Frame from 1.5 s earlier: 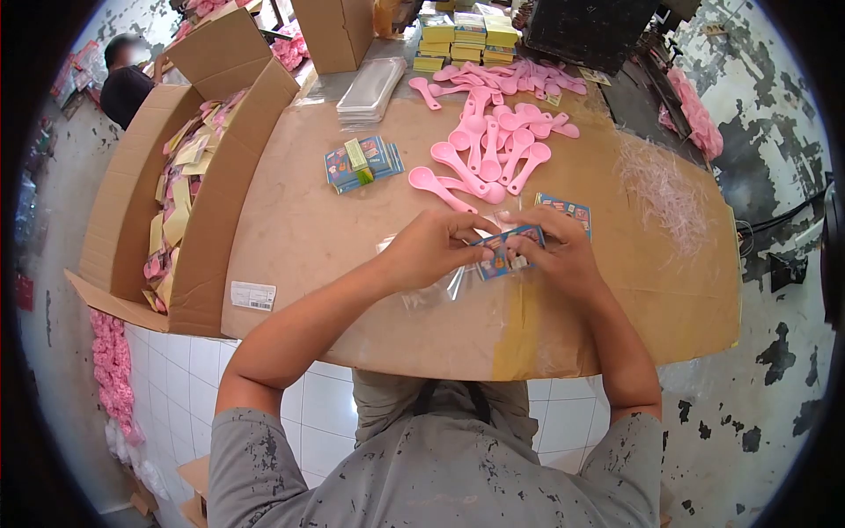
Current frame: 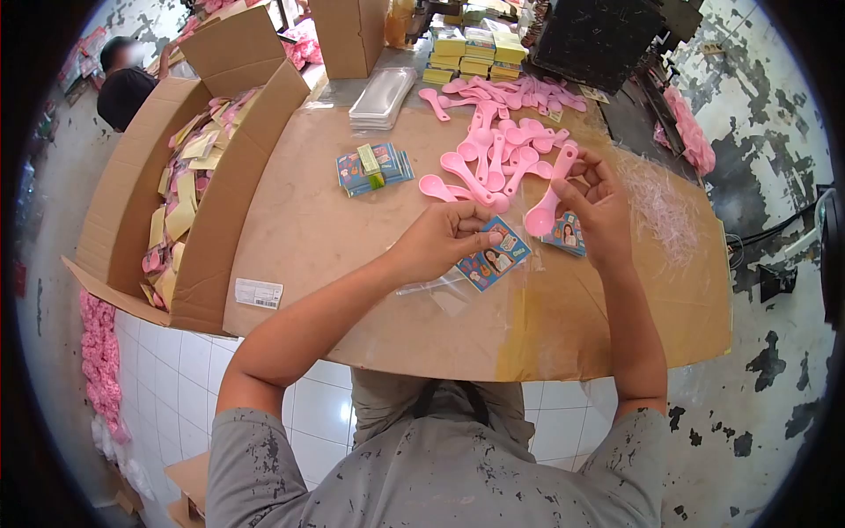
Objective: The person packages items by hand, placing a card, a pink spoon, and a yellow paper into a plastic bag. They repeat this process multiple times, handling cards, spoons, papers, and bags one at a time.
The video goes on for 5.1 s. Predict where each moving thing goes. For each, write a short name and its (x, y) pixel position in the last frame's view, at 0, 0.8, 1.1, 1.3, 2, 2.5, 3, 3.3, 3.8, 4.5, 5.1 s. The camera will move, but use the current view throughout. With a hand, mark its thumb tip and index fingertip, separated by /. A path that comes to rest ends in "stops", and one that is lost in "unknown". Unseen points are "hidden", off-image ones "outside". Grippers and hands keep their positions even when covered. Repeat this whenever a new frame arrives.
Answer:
blue printed card with yellow back: (491, 255) (486, 265) (487, 266) (485, 266) (485, 268) (481, 273) (478, 277) (476, 306) (517, 275) (493, 292) (495, 284)
clear plastic bag: (478, 267) (474, 272) (475, 273) (475, 274) (476, 274) (476, 275) (482, 268) (481, 289) (513, 261) (495, 277) (498, 271)
pink plastic spoon: (551, 195) (540, 214) (539, 214) (537, 215) (537, 220) (532, 222) (475, 272) (476, 298) (505, 254) hidden hidden
left hand: (498, 237)/(501, 228) (504, 248)/(509, 228) (506, 246)/(511, 232) (503, 246)/(508, 235) (503, 248)/(510, 233) (504, 250)/(509, 234) (501, 240)/(509, 229) (506, 273)/(521, 251) (512, 260)/(534, 233) (499, 256)/(510, 208) (505, 244)/(513, 209)
right hand: (556, 181)/(562, 151) (550, 197)/(564, 165) (549, 196)/(563, 165) (546, 200)/(561, 165) (546, 201)/(561, 168) (543, 203)/(558, 173) (544, 219)/(533, 195) (531, 272)/(514, 262) (552, 233)/(550, 224) (522, 229)/(526, 207) (679, 211)/(673, 206)

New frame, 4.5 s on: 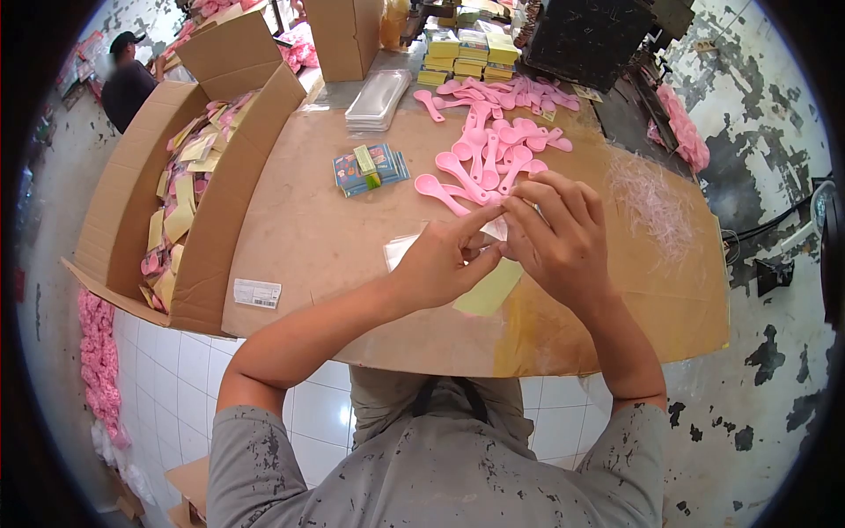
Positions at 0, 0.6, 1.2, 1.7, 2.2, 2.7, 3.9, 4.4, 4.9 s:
blue printed card with yellow back: (488, 286) (491, 279) (492, 266) (500, 248) (503, 252) (502, 257) hidden hidden hidden
clear plastic bag: (490, 272) (494, 266) (494, 257) (500, 244) (503, 248) (502, 256) (170, 134) hidden hidden
blue printed card with yellow back: (547, 230) (547, 230) (547, 230) (547, 230) (547, 230) (547, 230) (547, 230) (567, 225) (521, 254)
left hand: (494, 251)/(504, 204) (499, 239)/(507, 206) (494, 221)/(505, 208) (489, 215)/(499, 210) (486, 216)/(496, 209) (486, 217)/(497, 214) (319, 116)/(348, 89) (466, 242)/(471, 220) (465, 234)/(467, 219)
right hand: (516, 224)/(519, 202) (672, 205)/(666, 200) (642, 204)/(645, 184) (524, 227)/(515, 208) (528, 225)/(524, 218) (528, 231)/(520, 224) (563, 215)/(562, 191) (573, 226)/(577, 214) (527, 260)/(524, 247)

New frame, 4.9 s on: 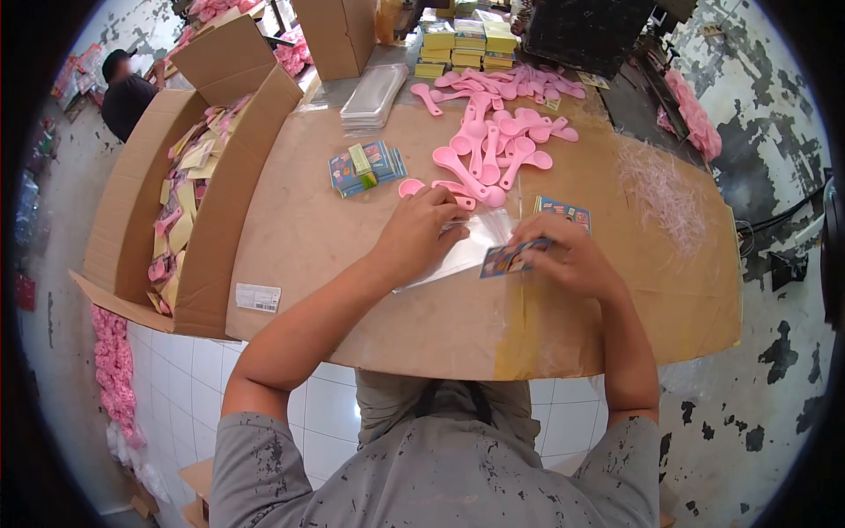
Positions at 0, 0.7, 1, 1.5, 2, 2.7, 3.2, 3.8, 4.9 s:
blue printed card with yellow back: (514, 257) (521, 252) (529, 255) (512, 259) (524, 233) (446, 239) (458, 250) (459, 249) (507, 290)
clear plastic bag: (456, 251) (454, 241) (462, 247) (458, 240) (453, 265) (446, 245) (454, 254) (454, 259) (508, 270)
pink plastic spoon: (424, 191) (424, 191) (424, 191) (424, 191) (424, 191) hidden hidden (524, 211) (478, 302)
left hand: (463, 233)/(465, 217) (468, 214)/(469, 189) (471, 215)/(471, 214) (457, 195)/(464, 189) (481, 233)/(486, 206) (461, 197)/(467, 170) (473, 215)/(483, 185) (477, 224)/(483, 197) (488, 249)/(504, 205)
right hand: (527, 260)/(524, 246) (539, 249)/(536, 238) (541, 248)/(531, 236) (528, 247)/(516, 234) (538, 224)/(538, 202) (481, 207)/(473, 188) (447, 219)/(432, 189) (553, 206)/(551, 198) (528, 245)/(529, 241)

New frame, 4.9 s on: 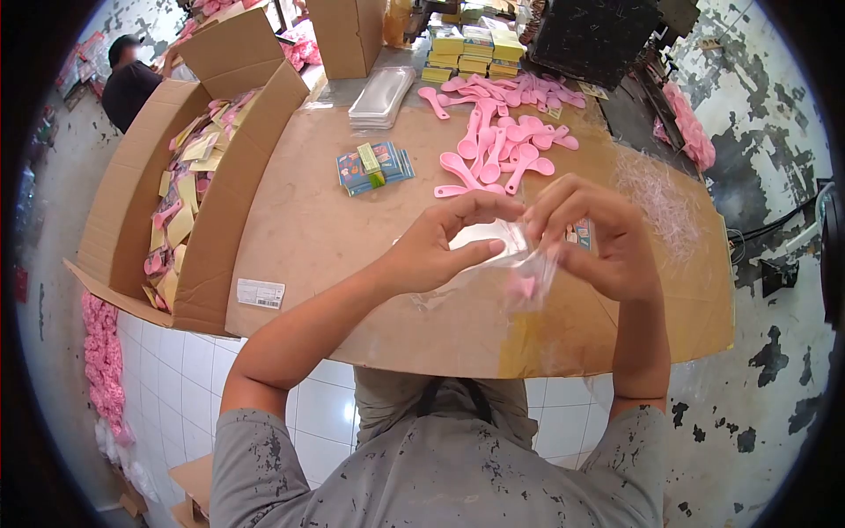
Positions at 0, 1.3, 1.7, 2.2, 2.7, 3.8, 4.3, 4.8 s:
blue printed card with yellow back: (524, 285) (486, 279) (494, 271) (497, 275) (497, 272) (503, 259) (505, 261) (501, 244)
clear plastic bag: (524, 267) (490, 267) (496, 261) (500, 263) (500, 261) (503, 255) (506, 260) (503, 244)
left hand: (502, 248)/(516, 207) (496, 242)/(510, 206) (497, 229)/(508, 207) (498, 238)/(508, 221) (494, 233)/(502, 229) (491, 226)/(503, 213) (489, 223)/(503, 220) (488, 216)/(497, 199)
right hand: (544, 243)/(545, 240) (658, 207)/(653, 217) (693, 224)/(693, 199) (682, 204)/(684, 188) (672, 218)/(660, 190) (529, 229)/(520, 222) (539, 235)/(527, 228) (523, 247)/(513, 216)

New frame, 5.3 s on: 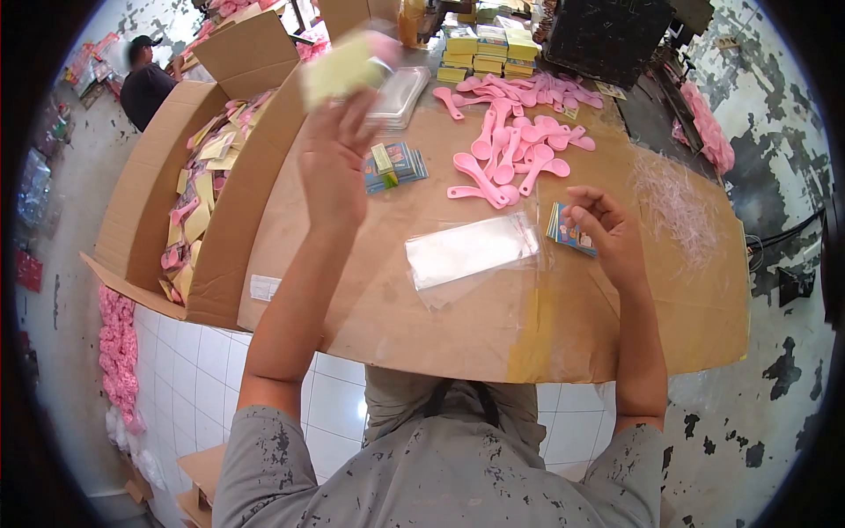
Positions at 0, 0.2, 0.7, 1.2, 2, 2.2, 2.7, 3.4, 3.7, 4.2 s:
blue printed card with yellow back: (573, 230) (573, 230) (583, 228) (557, 215) (486, 264) (483, 258) (477, 258) (478, 259) (476, 268) (472, 277)
clear plastic bag: (471, 251) (471, 251) (482, 252) (477, 264) (475, 270) (477, 263) (482, 256) (479, 259) (480, 268) (482, 268)
pink plastic spoon: (478, 177) (478, 177) (478, 177) (478, 177) (478, 177) (478, 177) (512, 163) (541, 222) (541, 228) (487, 261)
left hand: (321, 103)/(346, 89) (429, 146)/(432, 138) (480, 239)/(474, 225) (498, 233)/(495, 203) (500, 243)/(503, 210) (498, 226)/(502, 198) (498, 220)/(504, 192) (500, 233)/(511, 203) stops
right hand: (573, 213)/(568, 195) (587, 214)/(591, 193) (595, 226)/(600, 211) (569, 214)/(568, 196) (528, 242)/(522, 234) (516, 197)/(513, 184) (527, 176)/(528, 162) (559, 221)/(552, 204) (560, 210)/(546, 194) (566, 212)/(525, 162)

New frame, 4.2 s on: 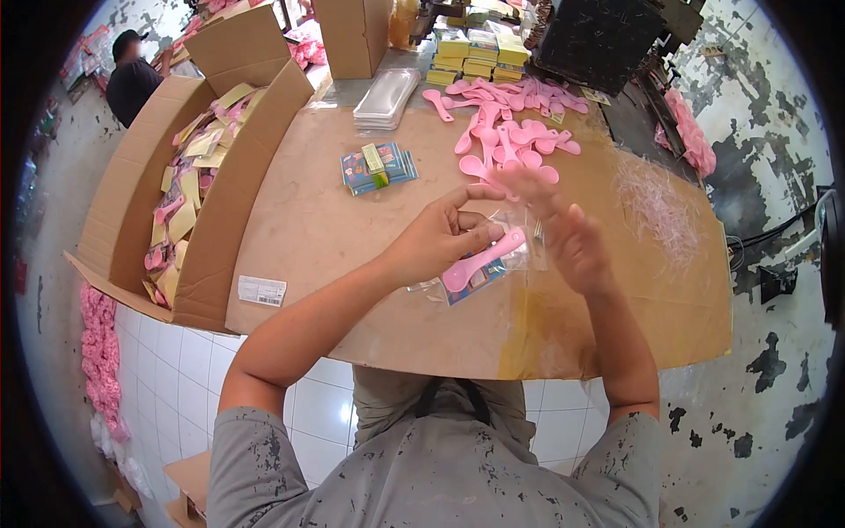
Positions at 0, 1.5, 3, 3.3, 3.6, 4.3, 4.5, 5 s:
blue printed card with yellow back: (474, 275) (485, 290) (488, 276) (496, 261) (499, 252) (513, 259) (510, 259) (507, 244)
clear plastic bag: (477, 267) (486, 276) (492, 268) (500, 254) (499, 249) (514, 257) (511, 259) (509, 245)
left hand: (497, 233)/(503, 202) (495, 247)/(504, 211) (494, 238)/(500, 231) (496, 222)/(504, 219) (492, 218)/(497, 213) (492, 229)/(503, 219) (495, 230)/(502, 220) (489, 218)/(499, 201)
right hand: (561, 213)/(521, 164) (512, 224)/(513, 208) (674, 204)/(670, 186) (529, 250)/(523, 219) (523, 228)/(516, 217) (543, 234)/(535, 225) (535, 237)/(528, 227) (527, 243)/(521, 212)

